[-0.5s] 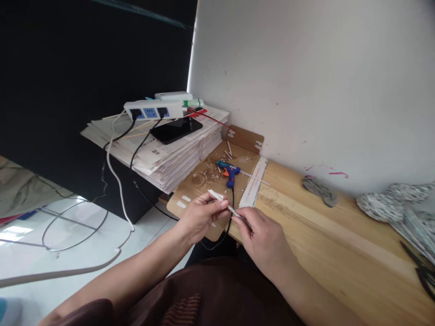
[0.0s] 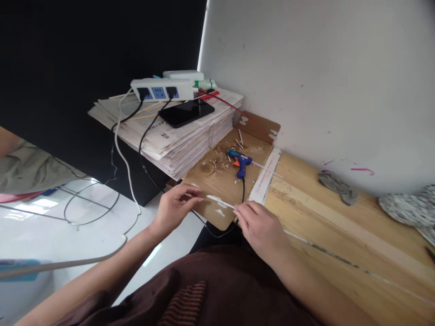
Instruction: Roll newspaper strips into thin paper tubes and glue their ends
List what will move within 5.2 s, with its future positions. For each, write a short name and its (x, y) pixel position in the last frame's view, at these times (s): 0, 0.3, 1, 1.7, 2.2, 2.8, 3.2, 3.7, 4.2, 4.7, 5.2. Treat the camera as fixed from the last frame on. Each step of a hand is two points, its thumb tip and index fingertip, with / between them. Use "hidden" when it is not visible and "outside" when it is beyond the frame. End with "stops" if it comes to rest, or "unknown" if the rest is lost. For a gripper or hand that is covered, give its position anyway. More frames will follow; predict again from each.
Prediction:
thin rolled newspaper tube: (299, 238) (290, 221) (290, 225) (293, 228) (294, 238) (291, 243) (222, 210) (240, 203) (272, 246) (258, 215) (276, 246)
left hand: (203, 199)/(203, 191) (202, 199)/(208, 197) (205, 194)/(207, 195) (209, 194)/(210, 196) (209, 194)/(211, 194) (209, 193)/(211, 194) (209, 193)/(212, 195) (226, 196)/(226, 190) (246, 199)/(244, 198) (251, 200)/(249, 196) (238, 189)/(236, 191)
right hand: (239, 213)/(235, 211) (232, 205)/(228, 204) (232, 206)/(226, 202) (234, 207)/(227, 204) (232, 210)/(226, 206) (230, 210)/(226, 206) (229, 213)/(225, 215) (245, 211)/(241, 205) (254, 215)/(248, 214) (255, 221)/(255, 226) (263, 217)/(254, 228)

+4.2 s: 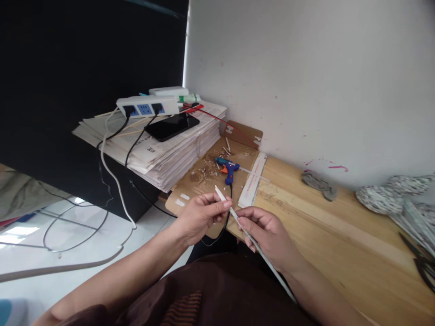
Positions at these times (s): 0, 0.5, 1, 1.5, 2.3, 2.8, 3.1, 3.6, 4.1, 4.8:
thin rolled newspaper tube: (257, 247) (243, 218) (260, 246) (251, 210) (273, 226) (285, 240) (283, 240) (275, 232) (281, 245) (279, 247)
left hand: (231, 204)/(230, 203) (235, 205)/(233, 201) (223, 195)/(222, 197) (217, 193)/(215, 182) (249, 200)/(245, 188) (248, 206)/(248, 197) (245, 203)/(244, 197) (249, 210)/(242, 199) (241, 214)/(241, 209) (243, 221)/(242, 213)
right hand: (239, 219)/(234, 218) (241, 225)/(242, 230) (247, 220)/(240, 232) (251, 217)/(249, 223) (269, 228)/(264, 234) (275, 239)/(271, 230) (274, 237)/(270, 228) (275, 237)/(272, 225) (274, 245)/(271, 233) (275, 251)/(270, 243)

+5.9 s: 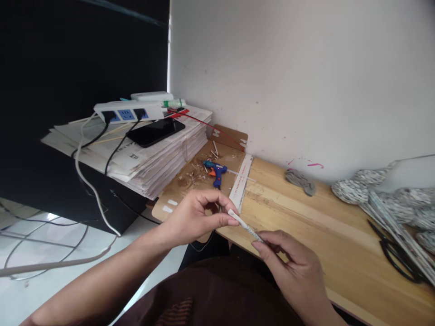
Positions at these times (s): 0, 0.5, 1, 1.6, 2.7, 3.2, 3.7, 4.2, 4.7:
thin rolled newspaper tube: (261, 240) (261, 240) (283, 269) (301, 251) hidden hidden hidden hidden hidden
left hand: (239, 222)/(236, 214) (251, 233)/(249, 218) (262, 226)/(259, 220) (270, 214)/(265, 211) (230, 217)/(233, 212) (224, 203)/(222, 200) (218, 180)/(213, 173) (215, 185)/(212, 181) (207, 187)/(206, 179)
right hand: (258, 245)/(256, 243) (258, 246)/(256, 245) (267, 243)/(260, 252) (303, 256)/(299, 269) (393, 210)/(393, 207) (306, 186)/(305, 181) (301, 186)/(301, 180) (304, 186)/(303, 179) (254, 230)/(251, 225)

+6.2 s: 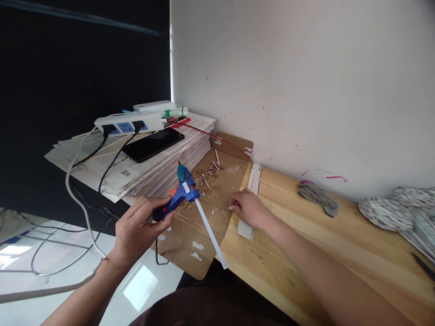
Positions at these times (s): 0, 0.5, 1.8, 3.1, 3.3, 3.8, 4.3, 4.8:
blue hot glue gun: (184, 190) (182, 194) (208, 191) stops
gray cloth: (318, 198) (318, 198) (318, 198) (295, 205) (302, 206) (304, 207) (309, 203) (308, 201)
left hand: (171, 212)/(170, 201) (169, 215)/(169, 202) (199, 202)/(199, 195) (294, 207)/(288, 203) (299, 207)/(286, 205) (298, 207)/(288, 207) (309, 195)/(288, 199) (303, 203)/(303, 203)
right hand: (230, 207)/(231, 207) (208, 177)/(208, 177) (245, 190)/(243, 192) (302, 205)/(296, 203) (304, 204)/(298, 202) (311, 202)/(305, 204) (315, 201)/(308, 202) (309, 207)/(300, 198)

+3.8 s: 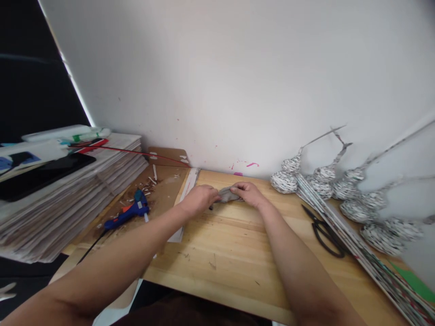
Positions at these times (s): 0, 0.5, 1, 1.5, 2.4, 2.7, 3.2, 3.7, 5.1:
gray cloth: (227, 195) (231, 190) (233, 188) (232, 190) (234, 187) (237, 188) (244, 177) (243, 178) (241, 183)
newspaper strip with red text and green picture: (186, 192) (186, 192) (186, 192) (186, 192) (186, 192) (186, 192) (186, 192) (186, 192) (173, 202)
left hand: (219, 197)/(216, 199) (226, 184)/(217, 192) (229, 192)/(231, 192) (229, 194)/(223, 195) (229, 182)/(231, 187) (232, 189)/(235, 187) (180, 212)/(178, 212) (172, 238)/(180, 232) (158, 226)/(162, 224)
right hand: (231, 189)/(231, 192) (233, 187)/(232, 189) (232, 194)/(227, 189) (232, 191)/(229, 193) (238, 188)/(235, 185) (239, 187)/(237, 185) (253, 180)/(252, 167) (247, 183)/(250, 180) (191, 217)/(185, 211)

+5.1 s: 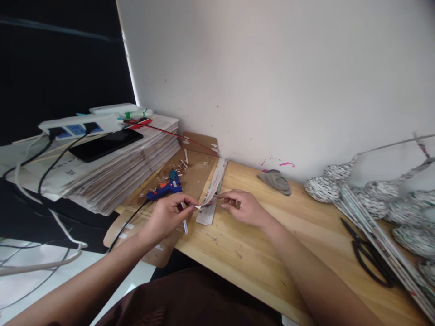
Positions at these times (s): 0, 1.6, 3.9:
newspaper strip with red text and green picture: (213, 188) (234, 233) (228, 241)
left hand: (194, 207)/(196, 205) (205, 254)/(208, 257) unknown
right hand: (223, 206)/(217, 198) (214, 219)/(209, 236) (239, 194)/(230, 190)

